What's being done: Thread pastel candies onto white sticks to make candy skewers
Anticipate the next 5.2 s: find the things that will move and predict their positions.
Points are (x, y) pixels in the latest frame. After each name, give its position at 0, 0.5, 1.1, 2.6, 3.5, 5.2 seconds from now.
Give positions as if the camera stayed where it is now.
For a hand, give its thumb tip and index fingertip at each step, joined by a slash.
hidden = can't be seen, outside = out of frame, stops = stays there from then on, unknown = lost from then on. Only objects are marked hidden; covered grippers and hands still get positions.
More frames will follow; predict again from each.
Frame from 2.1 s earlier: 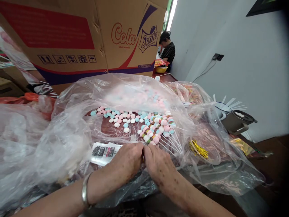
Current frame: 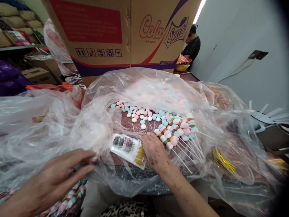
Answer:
blue-tipped pastel candy skewer: (168, 135) (168, 135) (168, 135) (172, 143) (173, 148) (154, 162)
clear printed candy wrapper: (129, 149) (138, 151) (145, 147) (140, 147) (141, 147) hidden
left hand: (90, 163)/(95, 156) (137, 140)/(135, 145) (141, 147)/(137, 154) (136, 146)/(136, 154) (138, 148)/(135, 155) unknown
right hand: (144, 143)/(140, 146) (149, 140)/(141, 135) (154, 147)/(153, 156) (200, 153)/(194, 153) (202, 155)/(194, 153) (184, 159)/(182, 166)

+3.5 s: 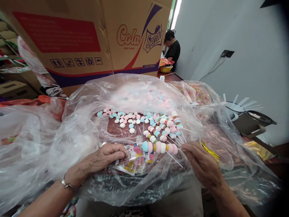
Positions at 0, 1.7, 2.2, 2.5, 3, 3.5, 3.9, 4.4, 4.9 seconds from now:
blue-tipped pastel candy skewer: (160, 148) (142, 165) (135, 168) (134, 167) (131, 171) (133, 172) (126, 179) (128, 177) (130, 174)
clear printed candy wrapper: (130, 153) hidden (135, 167) (135, 166) (132, 170) (135, 171) (128, 178) (147, 155) (131, 173)
right hand: (185, 150)/(179, 150) (169, 157)/(168, 165) (154, 161)/(153, 169) (156, 157)/(154, 163) (156, 158)/(153, 163) (151, 161)/(151, 167) (155, 151)/(151, 151) (139, 157)/(144, 153) (144, 158)/(144, 150)

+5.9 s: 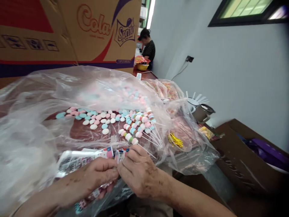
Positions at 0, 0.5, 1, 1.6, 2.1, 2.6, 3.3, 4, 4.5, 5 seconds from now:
blue-tipped pastel candy skewer: (94, 194) (99, 186) (104, 179) (116, 178) (110, 175) (98, 181) (118, 137) (79, 150) hidden hidden
clear printed candy wrapper: (96, 193) (114, 160) (107, 176) (117, 175) (111, 173) (101, 180) (119, 137) (78, 155) hidden hidden
gold twist tie: hidden hidden hidden (132, 154) (122, 151) hidden hidden hidden hidden hidden
left hand: (125, 173)/(114, 185) (115, 159)/(111, 171) (121, 157)/(116, 167) (131, 154)/(125, 161) (123, 150)/(118, 155) unknown
right hand: (121, 171)/(121, 171) (174, 135)/(171, 137) unknown

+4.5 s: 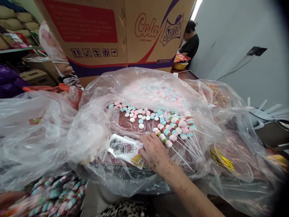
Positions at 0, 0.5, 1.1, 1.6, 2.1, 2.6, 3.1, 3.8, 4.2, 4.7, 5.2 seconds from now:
green-banded pastel candy skewer: (162, 137) (162, 137) (162, 137) (162, 137) (170, 136) (167, 148) (155, 153) (154, 156) (151, 164) (141, 173) (143, 169)
clear printed candy wrapper: (127, 149) (131, 151) (147, 154) (139, 153) (139, 151) (140, 150) (145, 155) (147, 157) (151, 165) (143, 172) (155, 150)
right hand: (143, 146)/(140, 143) (148, 137)/(143, 142) (158, 149)/(161, 161) (175, 146)/(171, 147) (190, 149)/(184, 146) (197, 155)/(188, 153) (183, 151)/(177, 150) (179, 154)/(176, 158) (167, 160)/(165, 162) (168, 150)/(165, 154) (154, 153)/(154, 152)

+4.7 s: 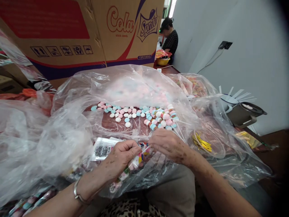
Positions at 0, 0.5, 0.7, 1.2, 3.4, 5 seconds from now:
green-banded pastel candy skewer: (127, 171) (129, 167) (130, 166) (130, 162) (126, 159) (135, 162)
clear printed candy wrapper: (128, 170) (139, 146) (131, 163) (131, 160) (128, 158) (136, 161)
left hand: (145, 148)/(139, 156) (142, 137)/(139, 142) (145, 147)/(144, 147) (140, 143)/(135, 150) (140, 147)/(133, 154) (146, 145)/(142, 147)
right hand: (150, 144)/(149, 148) (137, 149)/(139, 148) (146, 139)/(142, 144) (141, 146)/(141, 146) (204, 138)/(201, 137) (145, 147)/(144, 153)

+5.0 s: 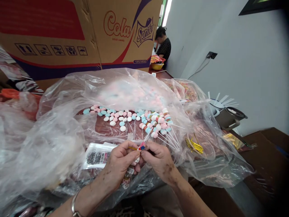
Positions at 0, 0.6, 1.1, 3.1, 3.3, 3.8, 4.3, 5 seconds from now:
green-banded pastel candy skewer: (131, 169) (120, 167) hidden hidden hidden hidden hidden hidden
pink-tipped pastel candy skewer: (148, 130) (148, 130) (148, 130) (148, 130) (148, 130) (148, 130) (148, 130) (151, 135)
clear printed candy wrapper: (132, 168) (122, 166) hidden hidden hidden hidden hidden hidden
clear printed candy wrapper: hidden hidden hidden (105, 159) (118, 158) (128, 155) (127, 155) (119, 152)
left hand: (143, 150)/(138, 152) (134, 162)/(137, 162) (135, 140)/(141, 142) (79, 195)/(79, 163) (116, 161)/(117, 159) (126, 157)/(120, 168) (122, 153)/(121, 161) (113, 151)/(117, 157)
right hand: (142, 152)/(140, 159) (140, 161)/(137, 162) (146, 138)/(142, 144) (124, 145)/(117, 150) (127, 149)/(121, 155) (136, 148)/(140, 160) (151, 143)/(148, 146) (171, 142)/(166, 142)

